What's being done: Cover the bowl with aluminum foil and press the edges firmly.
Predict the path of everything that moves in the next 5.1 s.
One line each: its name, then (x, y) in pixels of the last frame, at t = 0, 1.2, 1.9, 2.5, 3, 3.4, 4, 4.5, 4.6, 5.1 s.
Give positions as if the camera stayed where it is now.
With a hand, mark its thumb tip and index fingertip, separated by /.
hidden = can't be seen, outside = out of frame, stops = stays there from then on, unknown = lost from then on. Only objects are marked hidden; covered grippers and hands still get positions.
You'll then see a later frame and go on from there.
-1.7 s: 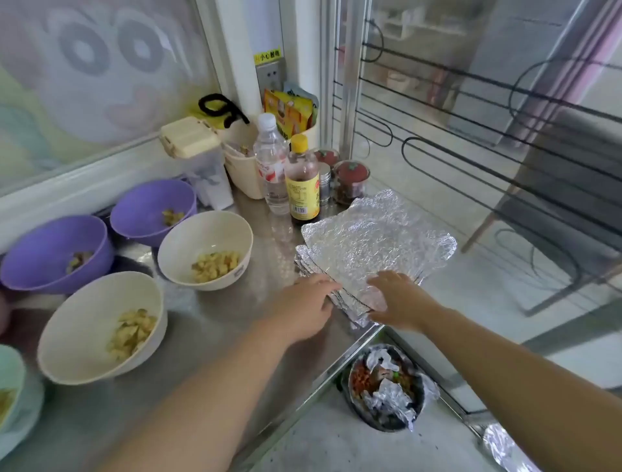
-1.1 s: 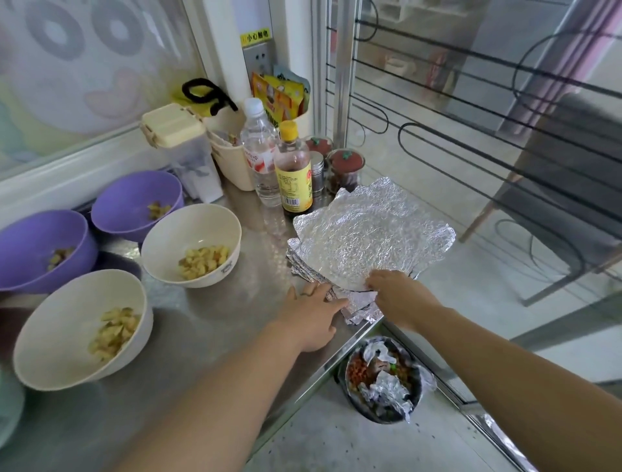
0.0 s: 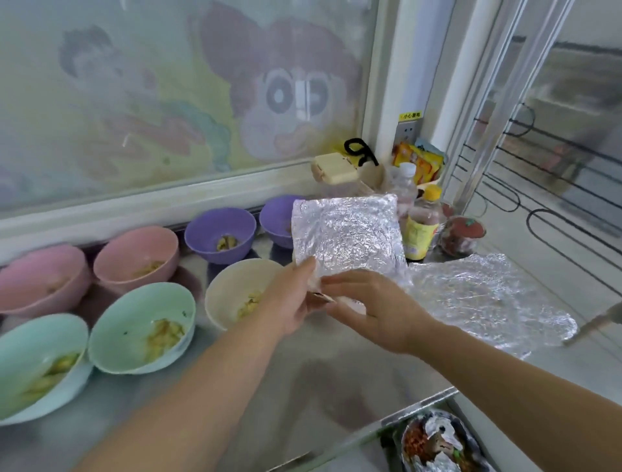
aluminum foil sheet: (348, 239) (338, 263) (364, 286) (377, 340) (364, 359) (365, 369) (350, 360) (353, 367) (353, 366) (355, 372)
left hand: (316, 261)/(322, 268) (300, 256)/(298, 245) (316, 281)/(317, 260) (325, 328)/(342, 285) (309, 341)/(327, 314) (327, 339)/(351, 310) (354, 363)/(355, 320) (335, 336)/(339, 311) (330, 331)/(337, 311) (337, 308)/(347, 291)
right hand: (325, 305)/(319, 296) (371, 268)/(372, 269) (401, 287)/(401, 293) (422, 348)/(438, 366) (412, 376)/(422, 402) (402, 366)/(426, 354) (363, 351)/(394, 331) (376, 349)/(402, 337) (382, 347)/(400, 345) (399, 322)/(398, 319)

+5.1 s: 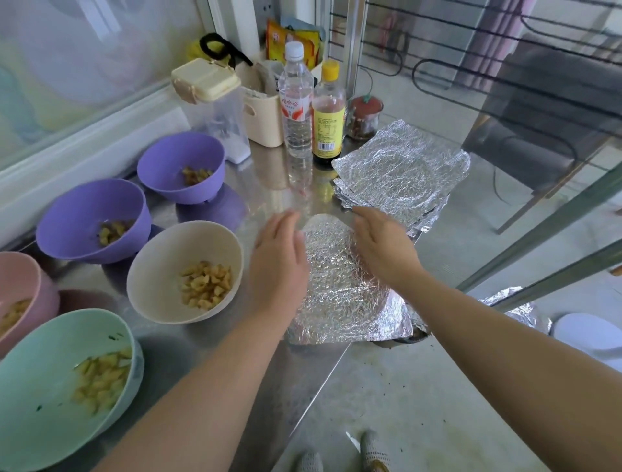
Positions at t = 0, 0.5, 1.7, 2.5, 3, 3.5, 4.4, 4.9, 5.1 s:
left hand: (294, 234)/(294, 213) (323, 238)/(327, 220) (345, 330)/(322, 252) (346, 342)/(326, 250) (343, 346)/(328, 262) (374, 327)/(339, 271) (302, 249)/(294, 227) (283, 251)/(297, 250) (278, 247)/(292, 250)
right hand: (357, 217)/(351, 216) (341, 232)/(329, 225) (343, 331)/(330, 236) (338, 338)/(330, 252) (343, 341)/(329, 262) (364, 244)/(369, 227) (344, 229)/(334, 222) (352, 232)/(335, 229) (356, 234)/(337, 230)

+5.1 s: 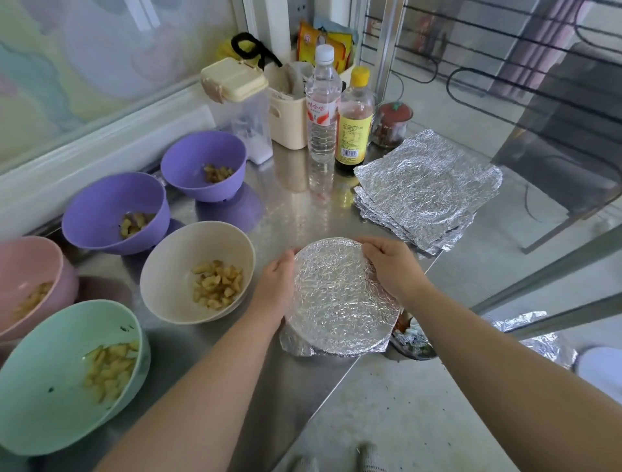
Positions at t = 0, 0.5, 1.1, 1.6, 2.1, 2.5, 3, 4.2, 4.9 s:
aluminum foil sheet: (340, 296) (335, 290) (337, 287) (335, 289) (338, 288) (338, 287) (338, 288) (338, 288) (339, 279)
cream plastic bowl: (340, 300) (335, 294) (337, 291) (336, 294) (338, 293) (338, 292) (338, 293) (338, 293) (340, 285)
left hand: (291, 253)/(305, 257) (283, 287)/(273, 268) (268, 285)/(266, 280) (346, 357)/(307, 327) (338, 353)/(322, 343) (326, 345)/(325, 345) (328, 346)/(326, 347) (283, 313)/(314, 319) (314, 338)/(325, 317)
right hand: (372, 247)/(353, 240) (386, 259)/(368, 245) (363, 267)/(387, 236) (292, 320)/(311, 233) (292, 323)/(313, 234) (293, 324)/(314, 234) (292, 323)/(314, 235) (291, 323)/(316, 234) (294, 308)/(323, 226)

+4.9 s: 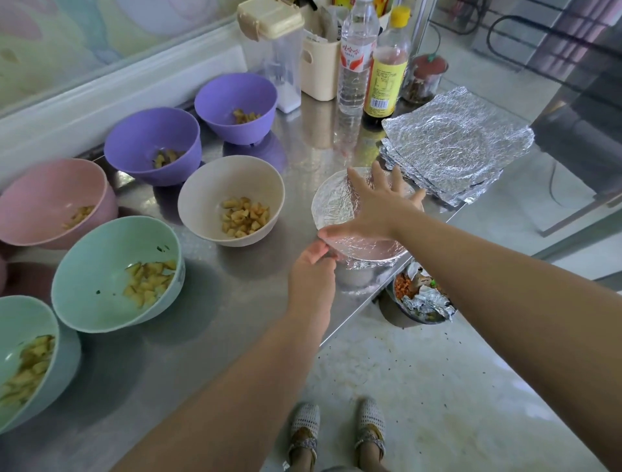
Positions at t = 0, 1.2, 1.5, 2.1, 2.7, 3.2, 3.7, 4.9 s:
left hand: (335, 269)/(349, 244) (354, 263)/(352, 265) (353, 263)/(346, 264) (354, 265)/(347, 250) (334, 248)/(323, 239) (352, 253)/(339, 249) (346, 251)/(338, 249) (354, 258)/(335, 250)
right hand: (319, 238)/(349, 169) (319, 240)/(352, 171) (319, 240)/(352, 171) (317, 239)/(352, 171) (335, 212)/(389, 159) (321, 234)/(354, 165) stops

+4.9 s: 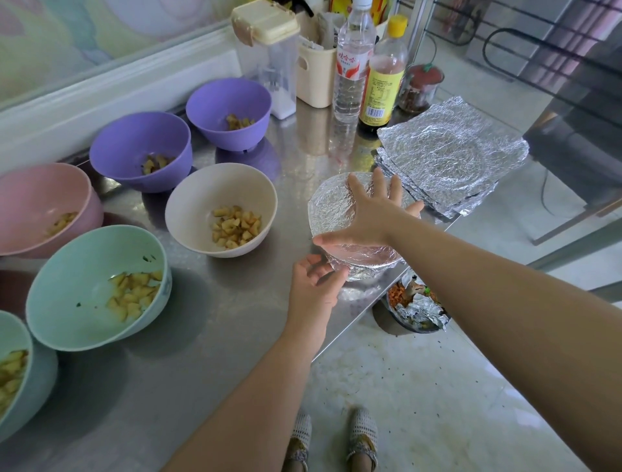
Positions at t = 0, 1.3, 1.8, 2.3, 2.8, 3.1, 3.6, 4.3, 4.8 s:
left hand: (348, 271)/(328, 262) (338, 264)/(338, 265) (340, 265)/(334, 257) (335, 265)/(330, 256) (328, 263)/(320, 246) (326, 251)/(326, 236) (308, 216)/(316, 216) (293, 228)/(298, 219) (351, 284)/(327, 262)
right hand: (314, 245)/(351, 176) (313, 247)/(350, 177) (313, 246)/(350, 176) (314, 247)/(350, 177) (314, 245)/(350, 177) (313, 245)/(351, 177) (313, 247)/(350, 177) (311, 228)/(368, 177) (309, 252)/(339, 177)

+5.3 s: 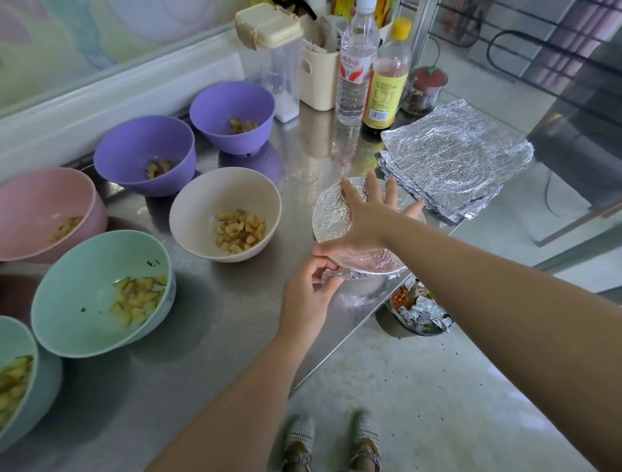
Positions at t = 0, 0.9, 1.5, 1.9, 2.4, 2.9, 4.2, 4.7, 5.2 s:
left hand: (340, 277)/(338, 272) (343, 265)/(341, 268) (296, 239)/(339, 236) (278, 226)/(305, 255) (269, 215)/(304, 228) (318, 224)/(326, 230) (333, 268)/(332, 257) (353, 273)/(339, 260) (349, 268)/(345, 268)
right hand: (312, 258)/(343, 180) (312, 258)/(343, 180) (311, 258)/(345, 180) (311, 254)/(347, 180) (310, 250)/(350, 179) (323, 244)/(358, 175) (315, 243)/(348, 172) stops

